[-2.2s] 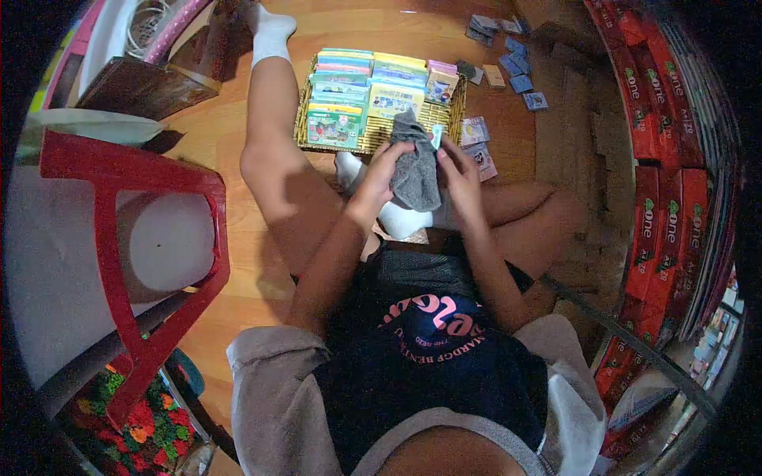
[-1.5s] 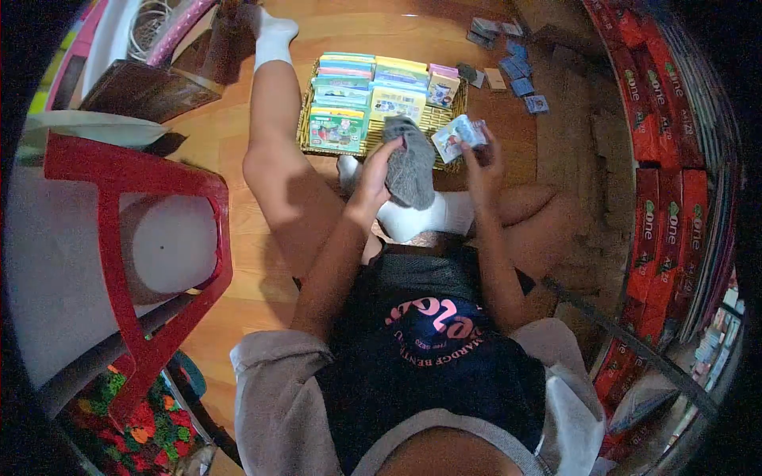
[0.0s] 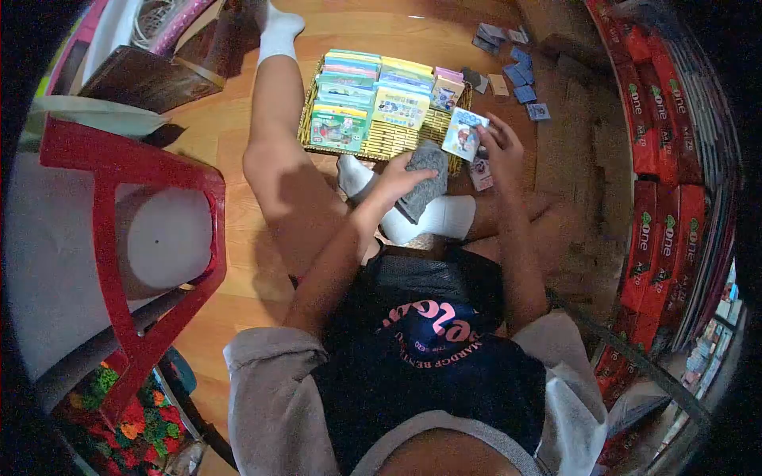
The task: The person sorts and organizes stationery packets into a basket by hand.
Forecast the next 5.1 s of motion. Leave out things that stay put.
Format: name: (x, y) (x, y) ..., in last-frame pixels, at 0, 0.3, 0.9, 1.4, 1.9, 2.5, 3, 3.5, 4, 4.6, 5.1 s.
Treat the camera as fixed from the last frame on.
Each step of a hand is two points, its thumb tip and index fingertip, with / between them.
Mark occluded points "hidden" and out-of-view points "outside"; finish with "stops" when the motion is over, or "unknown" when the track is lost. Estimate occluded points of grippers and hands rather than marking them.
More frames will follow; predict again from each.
gray cloth: (424, 176) (429, 186) (425, 184) (423, 191) (425, 186) (424, 178) (417, 142) (426, 149) (427, 162) (424, 174) (416, 164)
light blue cartoon notepad: (466, 134) (407, 126) (392, 110) stops
lavender cartoon notepad: (478, 138) (478, 138) (478, 138) (478, 138) (478, 138) (472, 141) (421, 178) (433, 179) (458, 172) (457, 158) (450, 127)
left hand: (435, 172)/(432, 164) (441, 183)/(435, 170) (437, 181)/(425, 169) (437, 180)/(429, 168) (436, 175)/(431, 166) (431, 162)/(430, 160) (403, 137)/(423, 138) (415, 140)/(434, 145) (436, 164)/(429, 144) (433, 160)/(437, 151) (405, 140)/(412, 141)
right hand: (481, 128)/(487, 115) (409, 125)/(409, 107) (396, 109)/(396, 94) (397, 109)/(407, 97) (407, 101)/(419, 93) (463, 150)/(469, 120) (417, 201)/(420, 156) (427, 206)/(431, 159) (449, 184)/(473, 138) (437, 182)/(482, 129) (434, 148)/(474, 104)

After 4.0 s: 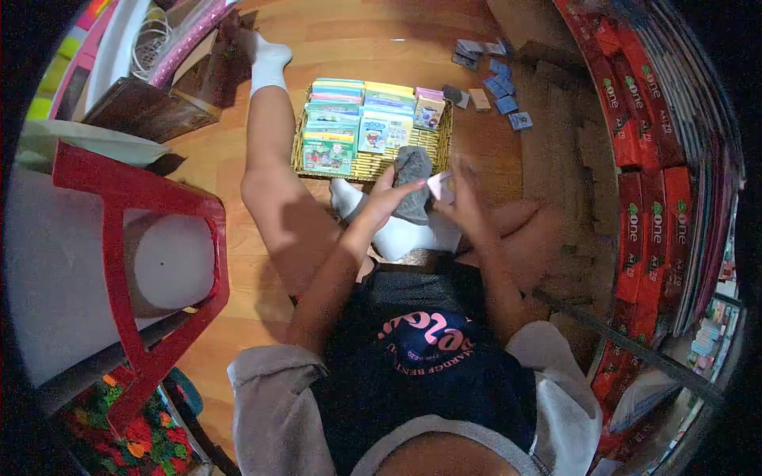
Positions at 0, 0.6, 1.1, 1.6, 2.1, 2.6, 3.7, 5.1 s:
gray cloth: (412, 180) (408, 191) (401, 182) (359, 165) (363, 168) (365, 167) (371, 168) (395, 160)
lavender cartoon notepad: (442, 187) (437, 173) (430, 144) (392, 137) (399, 139) (400, 138) (426, 127) (426, 125)
left hand: (420, 181)/(413, 163) (416, 177)/(420, 168) (389, 161)/(397, 161) (334, 154)/(342, 145) (340, 155)/(350, 147) (344, 154)/(354, 147) (351, 154)/(360, 149) (373, 155)/(381, 150)
right hand: (435, 199)/(454, 152) (420, 197)/(459, 143) (417, 166)/(451, 120) (392, 150)/(389, 111) (399, 146)/(417, 134) (402, 139)/(417, 134) (433, 122)/(450, 111) (474, 106)/(483, 103)

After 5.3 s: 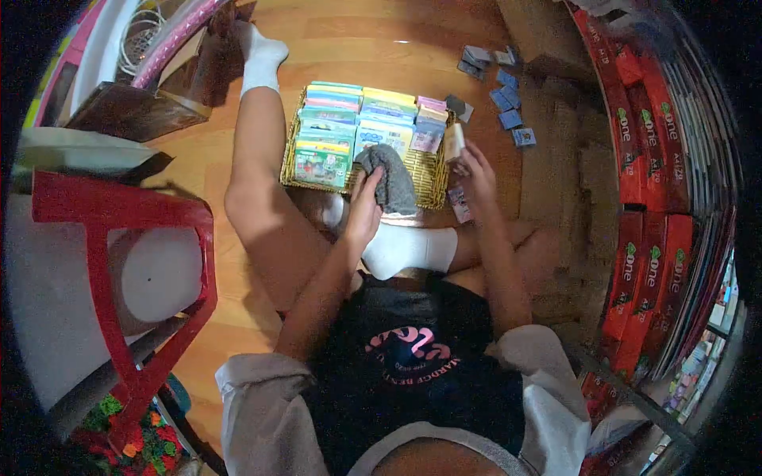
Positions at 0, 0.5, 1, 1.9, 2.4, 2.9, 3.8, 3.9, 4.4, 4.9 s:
gray cloth: (391, 178) (389, 183) (403, 198) (383, 172) stops
small orange notepad: (455, 142) (434, 183) (420, 185) (416, 203) (422, 204) (421, 212) (409, 198) (410, 199) (413, 197) (422, 201)
left hand: (377, 170)/(380, 162) (381, 176)/(383, 164) (400, 188)/(407, 185) (379, 179)/(399, 175) (391, 188)/(406, 176) (422, 228)/(421, 193) (366, 173)/(398, 168) (367, 173)/(397, 168) (386, 184)/(404, 182) (370, 177)/(401, 174)
right hand: (468, 153)/(463, 146) (454, 193)/(434, 179) (419, 200)/(428, 178) (452, 200)/(432, 205) (455, 202)/(434, 206) (441, 206)/(428, 213) (449, 203)/(440, 200) (448, 204)/(442, 199) (438, 208)/(451, 188) (441, 209)/(448, 193)

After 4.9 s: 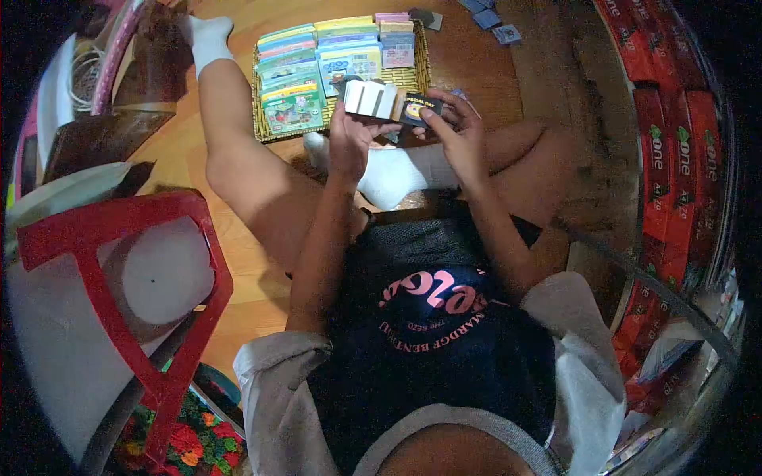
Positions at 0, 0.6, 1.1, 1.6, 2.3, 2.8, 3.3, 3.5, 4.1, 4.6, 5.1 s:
gray cloth: (351, 92) (351, 92) (351, 92) (351, 92) (351, 92) (351, 92) (351, 92) (351, 92) (369, 106) (435, 125) (483, 116)
small orange notepad: (396, 105) (383, 128) (404, 146) (439, 125) (430, 129) (459, 106) (417, 98) (373, 109) (328, 103) (389, 126) (373, 71)
left hand: (336, 99)/(372, 89) (382, 133)/(345, 97) (425, 147)/(339, 103) (453, 136)/(399, 82) (392, 119)/(392, 98) (473, 165)/(399, 75) (371, 109)/(368, 86) (356, 120)/(361, 115) (320, 115)/(320, 117) (369, 128)/(369, 121) (370, 72)/(364, 64)
right hand: (426, 112)/(430, 94) (423, 115)/(417, 93) (484, 133)/(453, 106) (542, 140)/(486, 113) (529, 172)/(504, 136) (486, 153)/(485, 112) (454, 97)/(429, 89) (401, 108)/(396, 99) (385, 104)/(386, 91) (433, 92)/(445, 64) (502, 77)/(499, 79)

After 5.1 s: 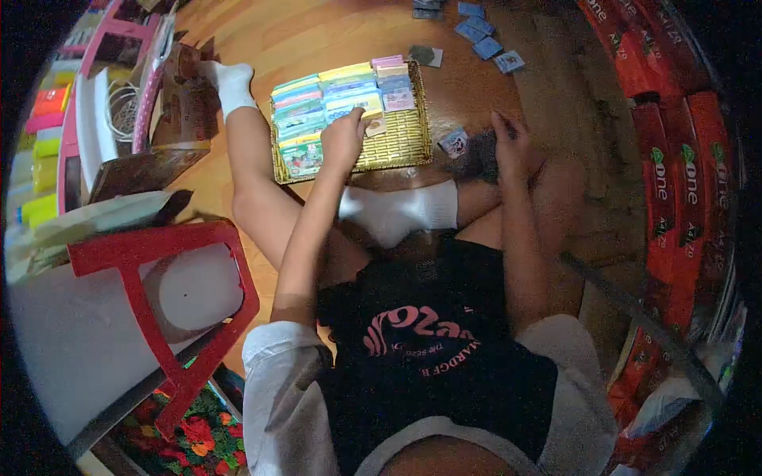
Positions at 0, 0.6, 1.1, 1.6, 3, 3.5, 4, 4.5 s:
gray cloth: (477, 156) (486, 147) (488, 148) (487, 148) (515, 131) (489, 140) (476, 162) (489, 133)
pink cartoon notepad: (454, 143) (454, 143) (454, 143) (454, 143) (470, 129) (486, 142) (466, 150) (337, 134)
left hand: (368, 121)/(362, 113) (379, 136)/(367, 109) (380, 130)/(374, 115) (369, 121)/(367, 112) (478, 137)/(470, 113) (472, 140)/(480, 135) (441, 146)/(443, 119) (327, 134)/(335, 129)
right hand: (493, 114)/(495, 115) (519, 108)/(509, 108) (509, 112)/(511, 110) (515, 111)/(509, 109) (560, 125)/(541, 112) (497, 105)/(495, 103) (484, 107)/(469, 108) (520, 107)/(502, 106)

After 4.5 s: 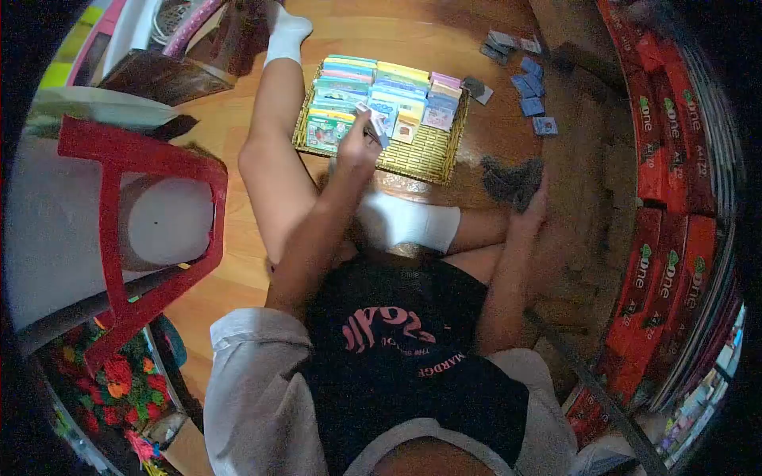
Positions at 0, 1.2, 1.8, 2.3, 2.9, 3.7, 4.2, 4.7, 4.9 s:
gray cloth: (512, 181) (513, 184) (519, 180) (523, 179) (456, 178) (446, 199) (473, 190) (479, 187) (479, 186)
small blue cartoon notepad: (545, 125) (545, 125) (545, 125) (540, 139) hidden hidden (434, 162) (405, 125) (410, 132)
left hand: (366, 120)/(372, 119) (390, 115)/(350, 132) (536, 125)/(538, 113) (531, 144)/(527, 149) (440, 174)/(456, 176) (431, 204)/(440, 149) (426, 179)/(426, 123) (393, 126)/(402, 110) (408, 129)/(427, 116)
right hand: (546, 170)/(531, 163) (547, 177)/(536, 165) (536, 177)/(537, 170) (555, 183)/(543, 169) (452, 176)/(458, 156) (448, 176)/(447, 157) (488, 166)/(501, 152) (503, 164)/(507, 162) (504, 163)/(506, 160)

